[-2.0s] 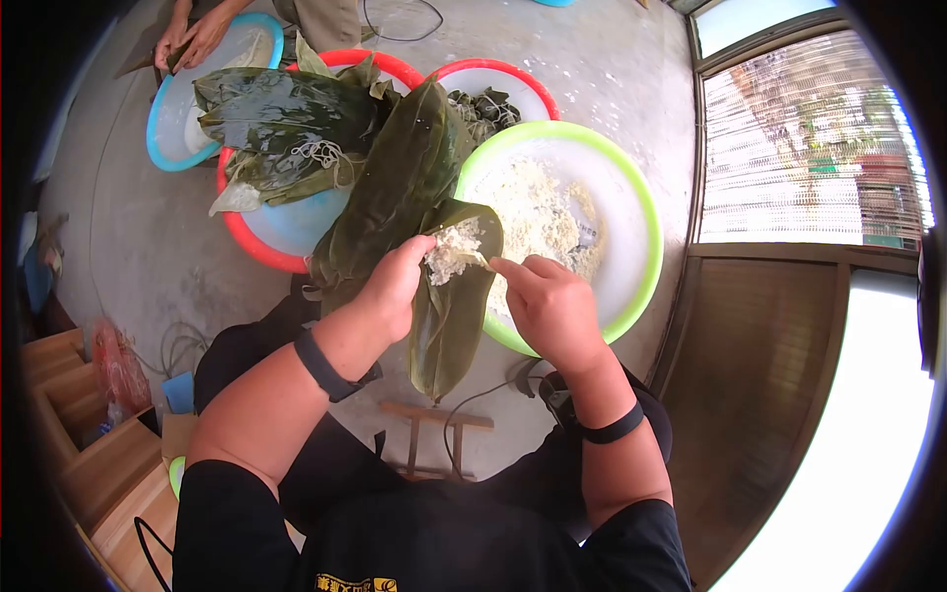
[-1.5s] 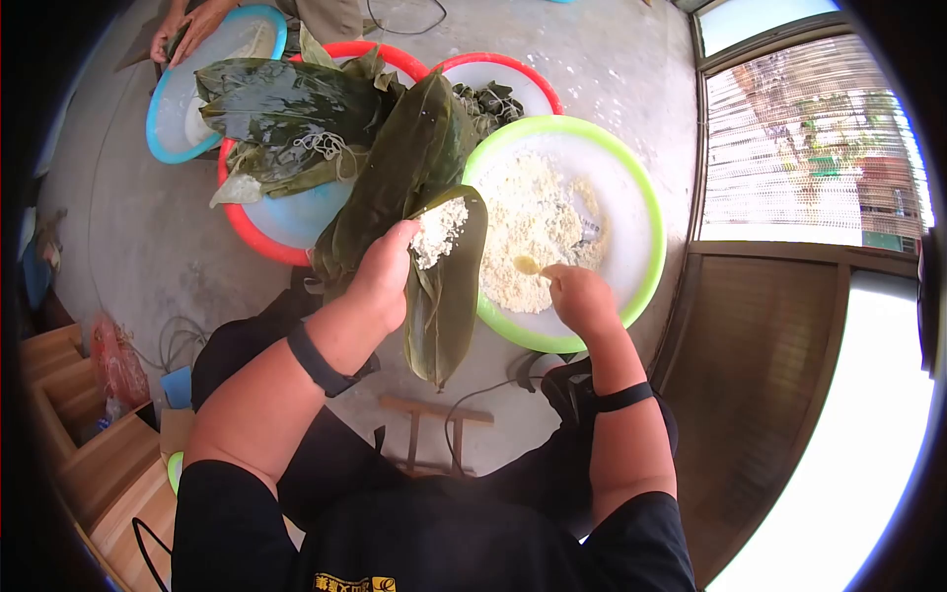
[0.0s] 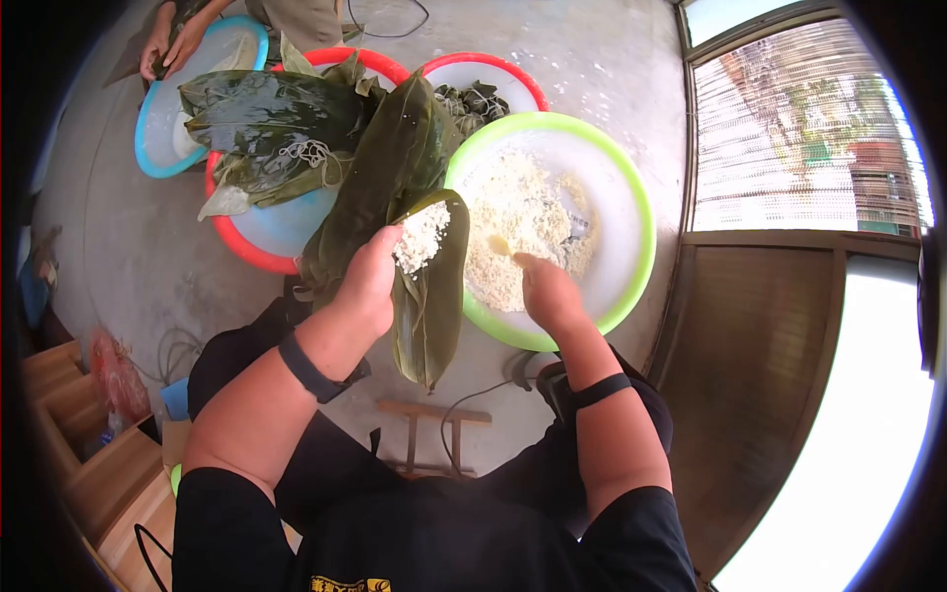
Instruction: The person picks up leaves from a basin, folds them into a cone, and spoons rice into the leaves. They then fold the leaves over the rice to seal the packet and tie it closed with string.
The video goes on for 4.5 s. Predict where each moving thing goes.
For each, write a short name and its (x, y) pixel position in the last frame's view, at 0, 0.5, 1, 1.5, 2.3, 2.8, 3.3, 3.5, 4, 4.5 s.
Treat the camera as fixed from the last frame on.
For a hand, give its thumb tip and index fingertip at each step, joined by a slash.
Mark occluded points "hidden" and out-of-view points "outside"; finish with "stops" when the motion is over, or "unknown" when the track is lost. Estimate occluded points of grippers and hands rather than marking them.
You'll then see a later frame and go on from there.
bamboo leaf wrapper with rice: (429, 281) (426, 282) (444, 287) (440, 282) (472, 306) (479, 331) (425, 334) (408, 307) (423, 305) (419, 328)
small yellow spoon: (502, 247) (495, 224) (468, 246) (532, 261) stops
left hand: (400, 226)/(427, 227) (394, 227)/(420, 227) (420, 232)/(446, 236) (415, 230)/(440, 232) (474, 283)/(472, 250) (477, 260)/(485, 262) (446, 251)/(469, 259) (424, 238)/(446, 232) (431, 224)/(455, 224) (456, 243)/(474, 246)
right hand: (529, 270)/(517, 258) (521, 259)/(510, 240) (521, 276)/(500, 252) (524, 300)/(518, 288) (511, 275)/(502, 221) (526, 277)/(498, 252) (495, 260)/(468, 243) (514, 244)/(494, 223) (464, 319)/(433, 250) (473, 316)/(443, 287)

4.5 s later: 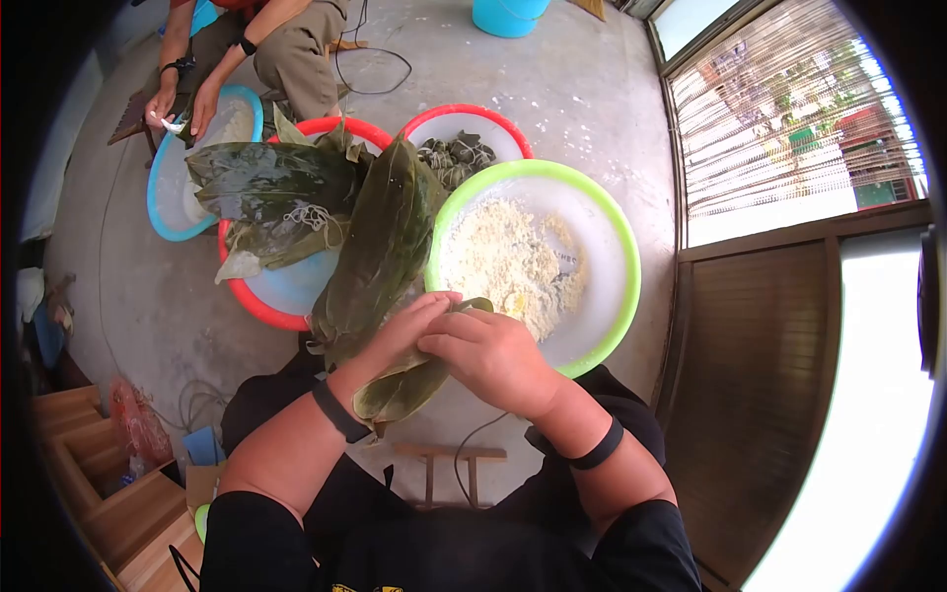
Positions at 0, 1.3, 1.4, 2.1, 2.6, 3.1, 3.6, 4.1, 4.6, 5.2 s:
bamboo leaf wrapper with rice: (414, 373) (484, 362) (485, 359) (428, 368) (412, 354) (449, 299) (465, 279) (468, 272) stops
left hand: (443, 295)/(461, 296) (432, 295)/(457, 304) (426, 290)/(447, 303) (414, 279)/(460, 288) (377, 255)/(439, 264) (390, 251)/(432, 260) (450, 278)/(446, 262) (467, 294)/(444, 271) (478, 294)/(457, 273) (446, 294)/(464, 262)
right hand: (458, 359)/(427, 337) (491, 358)/(474, 339) (501, 350)/(487, 331) (463, 391)/(435, 375) (450, 388)/(423, 372) (467, 318)/(457, 305) (487, 279)/(495, 254) (493, 294)/(476, 273) (482, 304)/(474, 253) (485, 297)/(479, 258)

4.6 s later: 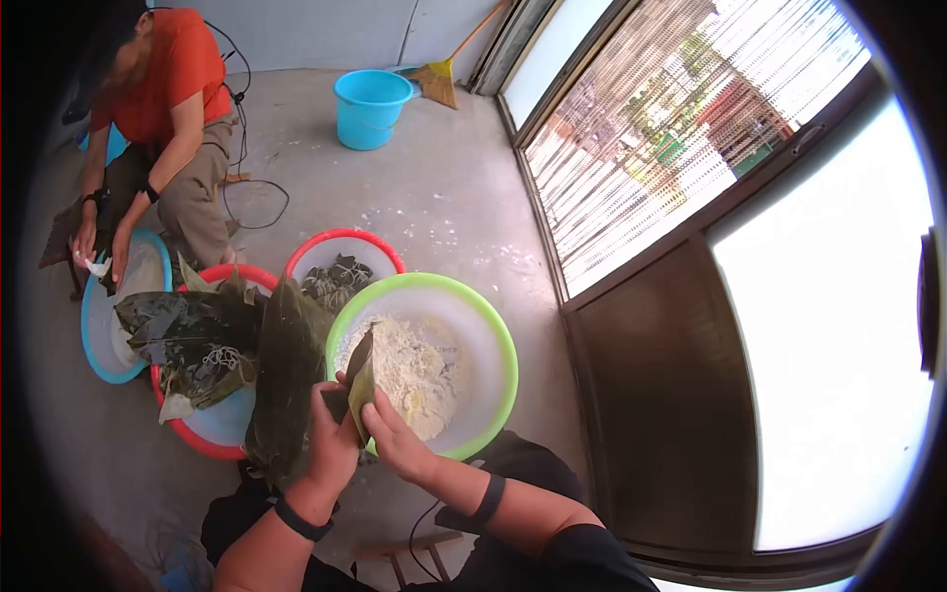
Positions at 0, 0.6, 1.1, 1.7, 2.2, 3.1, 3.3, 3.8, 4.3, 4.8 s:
bamboo leaf wrapper with rice: (354, 388) (357, 384) (355, 379) (368, 390) (363, 389) (382, 378) (384, 377) (382, 380) (384, 378) (390, 383)
left hand: (361, 401)/(344, 389) (340, 406)/(348, 379) (343, 401)/(334, 376) (359, 406)/(352, 375) (361, 409)/(354, 377) (366, 416)/(356, 385) (372, 420)/(360, 391) (379, 420)/(368, 395) (382, 425)/(365, 394) (388, 429)/(370, 399)
right hand: (363, 408)/(351, 371) (369, 402)/(360, 372) (365, 393)/(348, 373) (360, 399)/(354, 362) (352, 402)/(366, 349) (369, 375)/(376, 349) (369, 382)/(376, 353) (369, 382)/(378, 356) (369, 380)/(376, 354) (380, 375)/(386, 357)

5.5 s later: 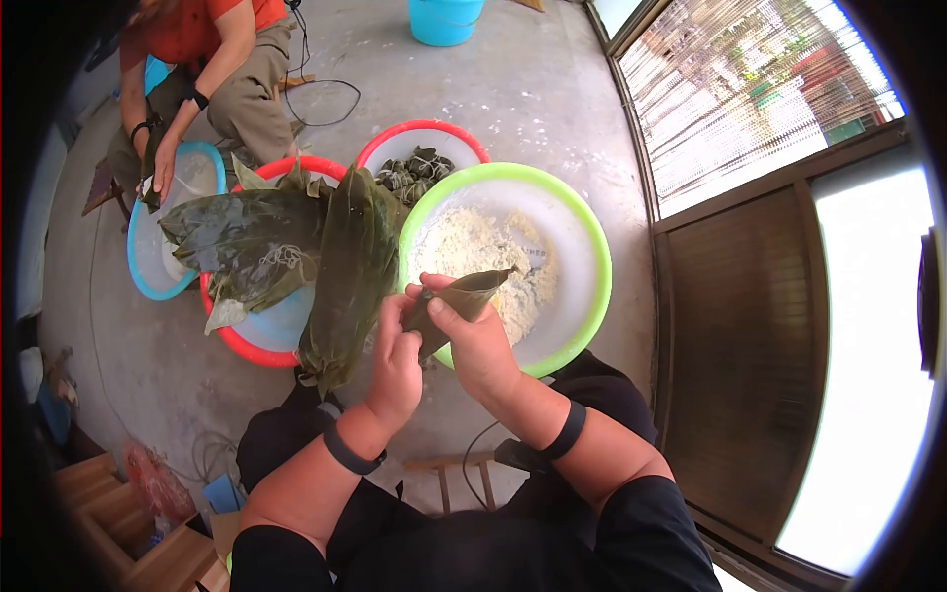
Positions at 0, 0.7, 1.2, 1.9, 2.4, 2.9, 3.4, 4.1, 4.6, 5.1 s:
bamboo leaf wrapper with rice: (448, 305) (428, 300) (429, 314) (409, 315) (416, 317) (415, 312) (437, 329) (293, 285) (280, 296) (290, 308)
left hand: (412, 330)/(416, 296) (400, 301)/(423, 303) (402, 303)/(430, 307) (379, 301)/(404, 297) (392, 306)/(407, 304) (411, 316)/(403, 298) (435, 332)/(437, 328) (269, 289)/(297, 287) (258, 302)/(284, 309) (267, 315)/(293, 324)
right hand: (433, 301)/(427, 276) (474, 301)/(443, 278) (469, 302)/(452, 286) (431, 311)/(421, 297) (436, 321)/(414, 305) (426, 325)/(420, 288) (441, 297)/(442, 303) (391, 387)/(386, 370) (380, 389)/(390, 393) (361, 359)/(364, 357)

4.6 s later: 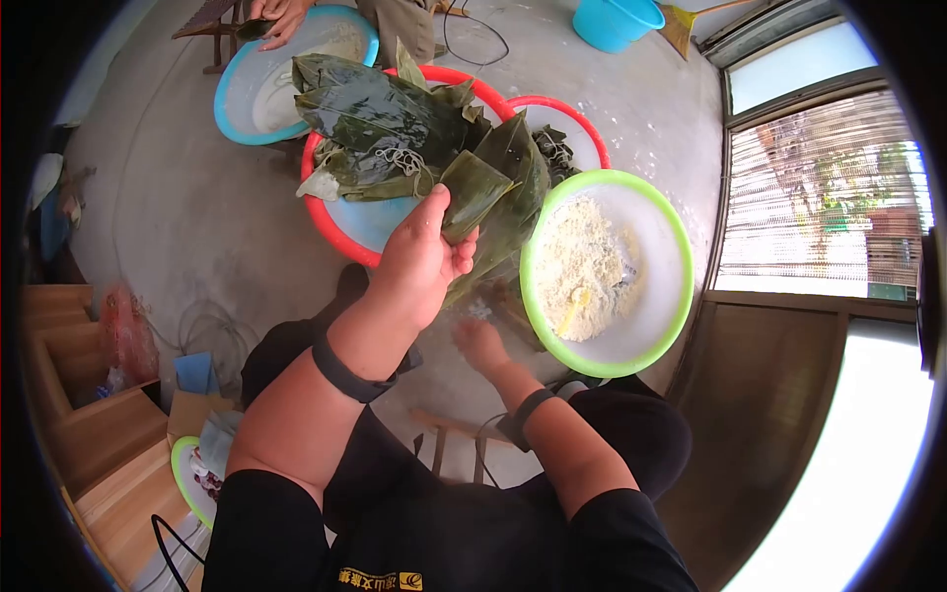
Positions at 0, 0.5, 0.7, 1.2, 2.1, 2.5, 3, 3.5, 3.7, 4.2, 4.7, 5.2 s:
bamboo leaf wrapper with rice: (472, 194) (476, 211) (476, 203) (532, 311) (495, 277) (531, 327) (543, 351) (665, 525) (677, 533) (690, 531) (676, 518) (649, 503)
piece of white string: hidden hidden (475, 328) (536, 344) (502, 300) (450, 364) (445, 386) (630, 544) (653, 571) (689, 552) (666, 552) (655, 522)
left hand: (442, 187)/(466, 208) (443, 205)/(465, 228) (440, 200)/(471, 211) (513, 288)/(529, 311) (465, 258)/(484, 296) (507, 302)/(526, 326) (513, 319)/(535, 337) (651, 536)/(662, 519) (669, 545)/(668, 529) (689, 538)/(683, 528) (670, 528)/(665, 519) (641, 517)/(635, 502)
right hand: (451, 331)/(456, 339) (457, 295)/(458, 293) (475, 422)/(476, 424) (560, 349)/(558, 347) (543, 324)/(539, 328) (511, 351)/(507, 329) (532, 390)/(544, 349) (633, 545)/(636, 534) (672, 583)/(678, 577) (711, 557)/(713, 554) (691, 560)/(698, 560) (672, 538)/(676, 536)

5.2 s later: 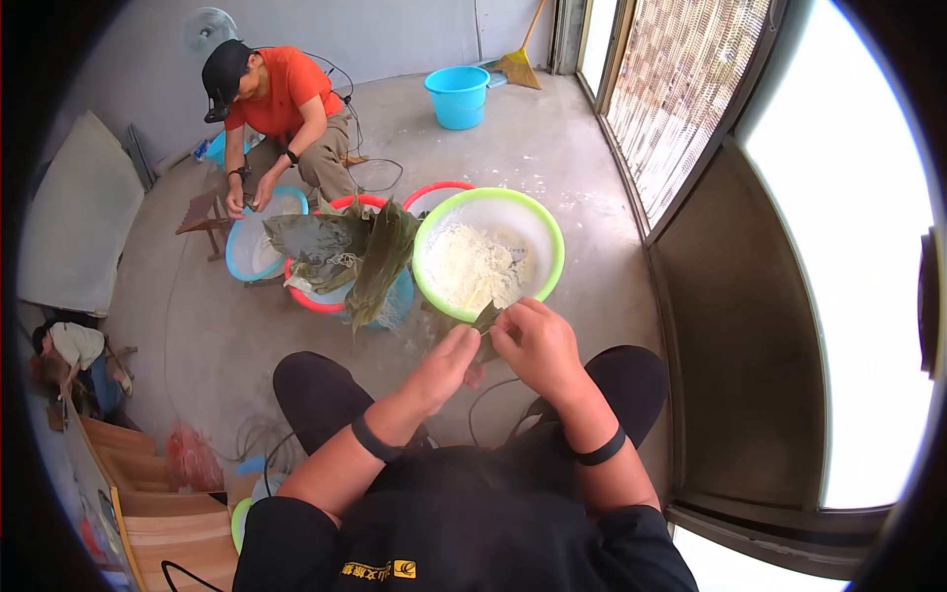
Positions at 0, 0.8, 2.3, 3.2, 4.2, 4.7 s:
bamboo leaf wrapper with rice: (487, 329) (440, 321) (422, 323) (417, 319) (416, 322) (433, 354)
piece of white string: (485, 332) (442, 322) (428, 327) (429, 320) (421, 329) (432, 355)
left hand: (472, 333)/(487, 340) (425, 321)/(441, 322) (406, 325)/(417, 320) (417, 331)/(418, 325) (418, 337)/(412, 328) (415, 359)/(425, 351)
right hand: (498, 331)/(506, 330) (458, 318)/(463, 315) (447, 337)/(451, 342) (428, 359)/(427, 322) (423, 350)/(430, 353) (444, 365)/(443, 367)

